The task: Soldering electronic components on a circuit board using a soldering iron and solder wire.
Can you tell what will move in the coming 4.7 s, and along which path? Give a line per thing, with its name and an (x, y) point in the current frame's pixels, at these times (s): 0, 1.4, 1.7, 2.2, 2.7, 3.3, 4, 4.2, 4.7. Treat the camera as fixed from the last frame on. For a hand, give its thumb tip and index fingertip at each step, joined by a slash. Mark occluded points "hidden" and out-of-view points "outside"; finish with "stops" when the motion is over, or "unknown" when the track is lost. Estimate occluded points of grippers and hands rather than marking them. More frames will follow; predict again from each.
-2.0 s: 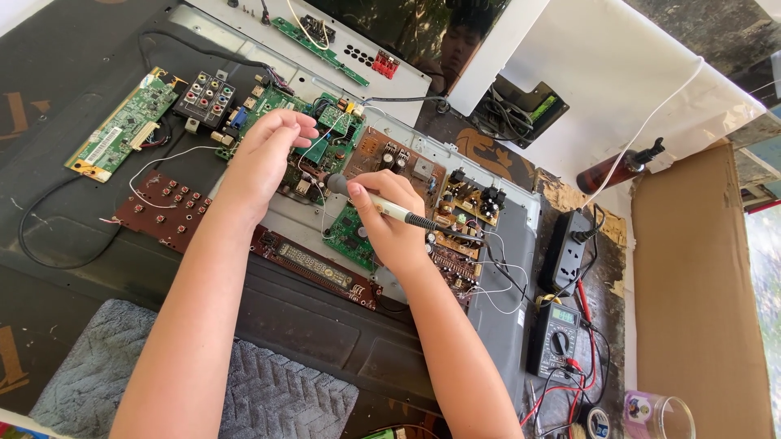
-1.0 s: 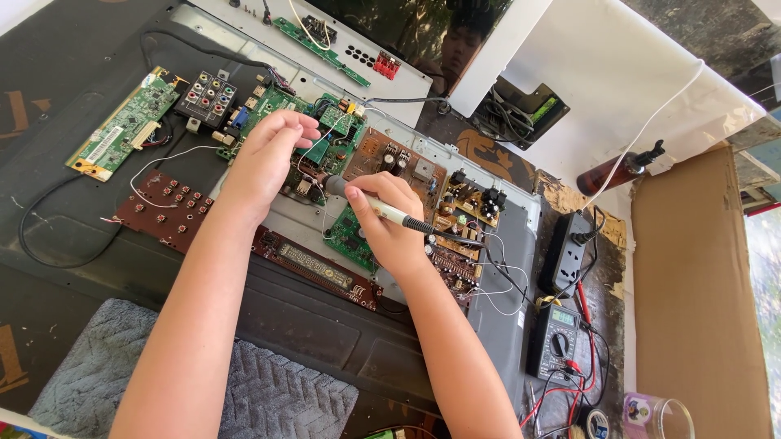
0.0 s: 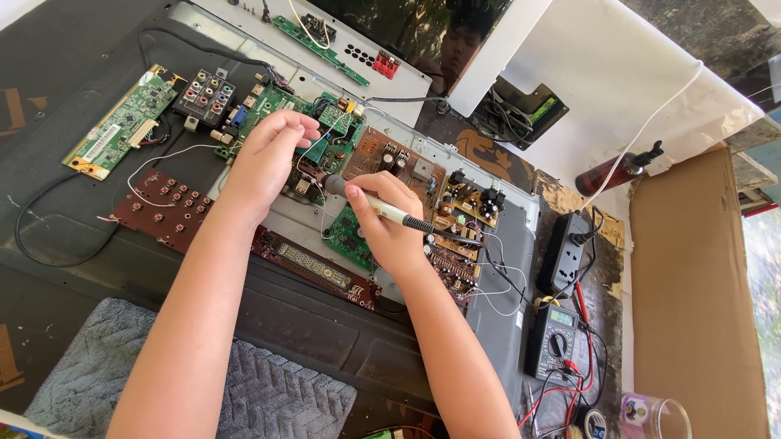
white and grey soldering iron: (381, 207) (392, 195) (394, 187) stops
left hand: (295, 132)/(319, 130) (295, 132)/(319, 130) (299, 133)/(321, 131) (279, 124)/(304, 121) (252, 134)/(249, 113) (259, 142)/(259, 114) stops
right hand: (352, 182)/(346, 186) (370, 170)/(359, 176) (375, 163)/(362, 170) (380, 162)/(363, 171) stops

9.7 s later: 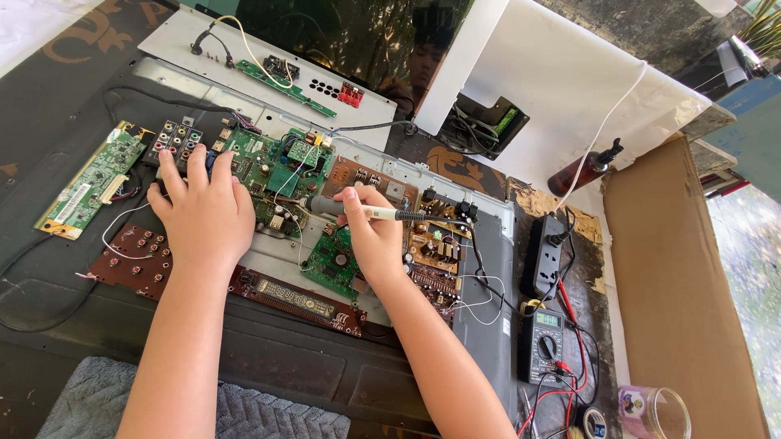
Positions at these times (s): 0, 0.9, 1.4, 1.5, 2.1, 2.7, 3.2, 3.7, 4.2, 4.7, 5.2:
right hand: (350, 189)/(335, 201) (361, 185)/(342, 193) (356, 186)/(348, 191) (356, 187)/(348, 194) (348, 189)/(345, 200) (334, 197)/(338, 206) (332, 199)/(336, 206) (343, 191)/(341, 201) (346, 190)/(343, 201) (339, 195)/(339, 205) (338, 195)/(338, 205)

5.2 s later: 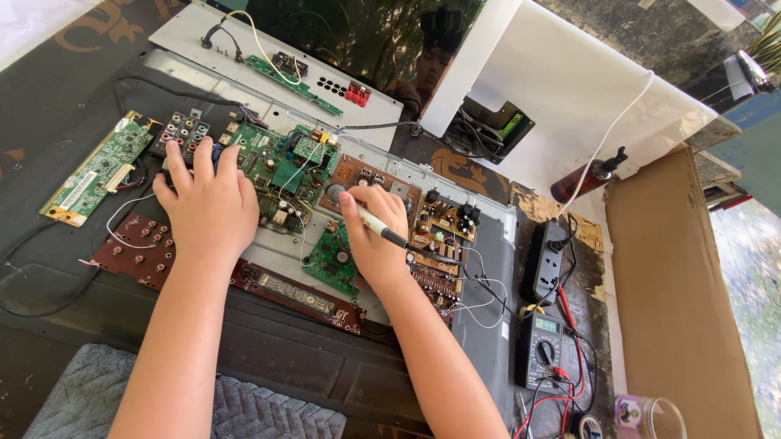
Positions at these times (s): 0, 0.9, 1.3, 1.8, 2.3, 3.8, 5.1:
white and grey soldering iron: (365, 216) (381, 211) (376, 211) (398, 201) (420, 197) (368, 215) (330, 251)
thin white wire: (282, 199) (282, 199) (278, 200) (336, 216) (357, 212) (283, 205) (283, 205)
left hand: (236, 178)/(232, 151) (236, 179)/(233, 152) (237, 178)/(234, 152) (236, 178)/(234, 152) (239, 178)/(237, 151) (202, 162)/(182, 137) (202, 159)/(177, 142)
right hand: (344, 193)/(344, 203) (380, 183)/(358, 207) (381, 183)/(361, 211) (412, 175)/(392, 194) (441, 170)/(417, 187) (366, 200)/(348, 208) (319, 233)/(310, 246)

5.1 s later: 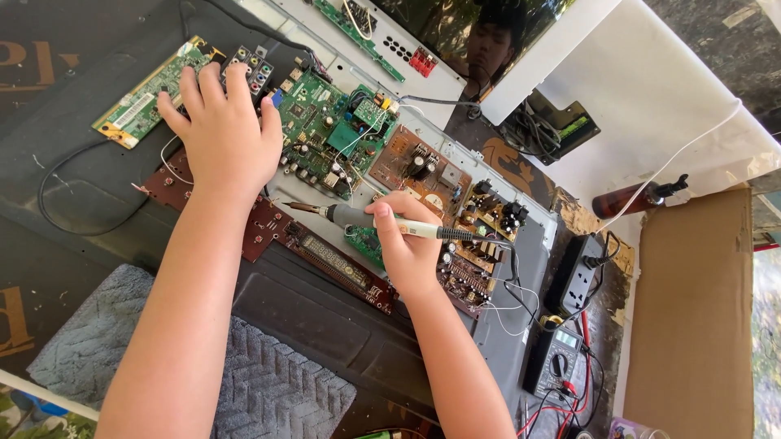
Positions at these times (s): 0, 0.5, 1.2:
right hand: (380, 203)/(364, 214) (364, 207)/(352, 214) (356, 212)/(361, 207)

